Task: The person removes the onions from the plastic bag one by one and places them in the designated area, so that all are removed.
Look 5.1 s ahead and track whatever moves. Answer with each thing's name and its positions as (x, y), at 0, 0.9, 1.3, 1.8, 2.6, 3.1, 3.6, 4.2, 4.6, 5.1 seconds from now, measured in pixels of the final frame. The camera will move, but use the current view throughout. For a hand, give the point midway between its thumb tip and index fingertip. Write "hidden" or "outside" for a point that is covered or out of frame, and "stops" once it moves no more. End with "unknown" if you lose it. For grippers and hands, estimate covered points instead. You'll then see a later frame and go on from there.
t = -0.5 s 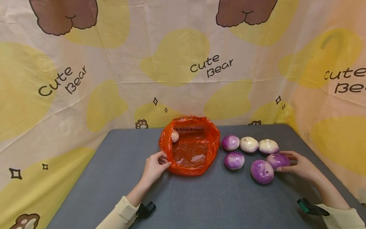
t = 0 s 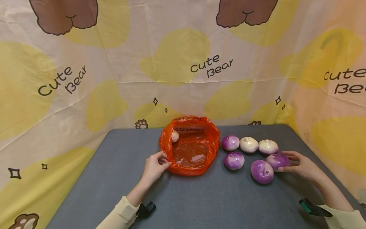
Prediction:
right hand: (280, 161) (265, 140) (241, 132) (215, 128) (184, 130) (178, 134) (173, 134) (173, 135) (174, 136) (175, 140)

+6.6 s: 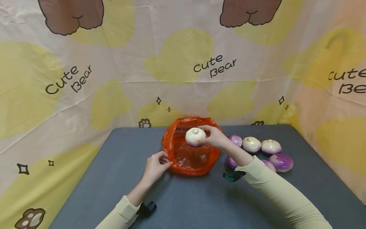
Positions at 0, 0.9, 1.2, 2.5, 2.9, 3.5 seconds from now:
white and purple onion: (196, 137) (226, 137) (237, 141) (297, 148) (309, 154) (308, 162)
right hand: (194, 135) (225, 135) (237, 138) (298, 144) (309, 150) (306, 159)

